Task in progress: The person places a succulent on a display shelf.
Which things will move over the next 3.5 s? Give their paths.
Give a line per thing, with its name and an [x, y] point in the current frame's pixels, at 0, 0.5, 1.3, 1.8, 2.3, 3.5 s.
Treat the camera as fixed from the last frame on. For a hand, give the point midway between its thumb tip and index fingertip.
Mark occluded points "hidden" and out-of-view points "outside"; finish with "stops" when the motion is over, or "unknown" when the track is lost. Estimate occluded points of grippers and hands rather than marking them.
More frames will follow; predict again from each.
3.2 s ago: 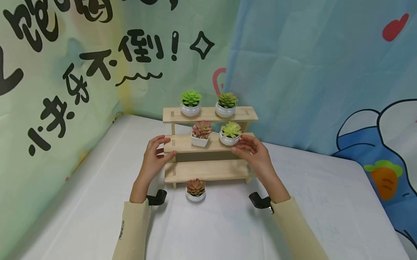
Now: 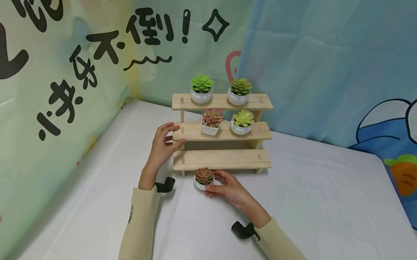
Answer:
reddish-brown succulent in round white pot: [205, 178] [205, 179] [207, 182] [209, 183] [215, 176] [231, 154]
right hand: [221, 176] [221, 176] [223, 178] [226, 179] [232, 172] [248, 153]

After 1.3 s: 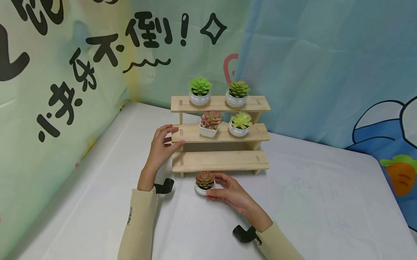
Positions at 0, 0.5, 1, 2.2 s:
reddish-brown succulent in round white pot: [205, 183] [207, 184] [213, 177] [230, 155]
right hand: [222, 179] [224, 180] [230, 173] [246, 154]

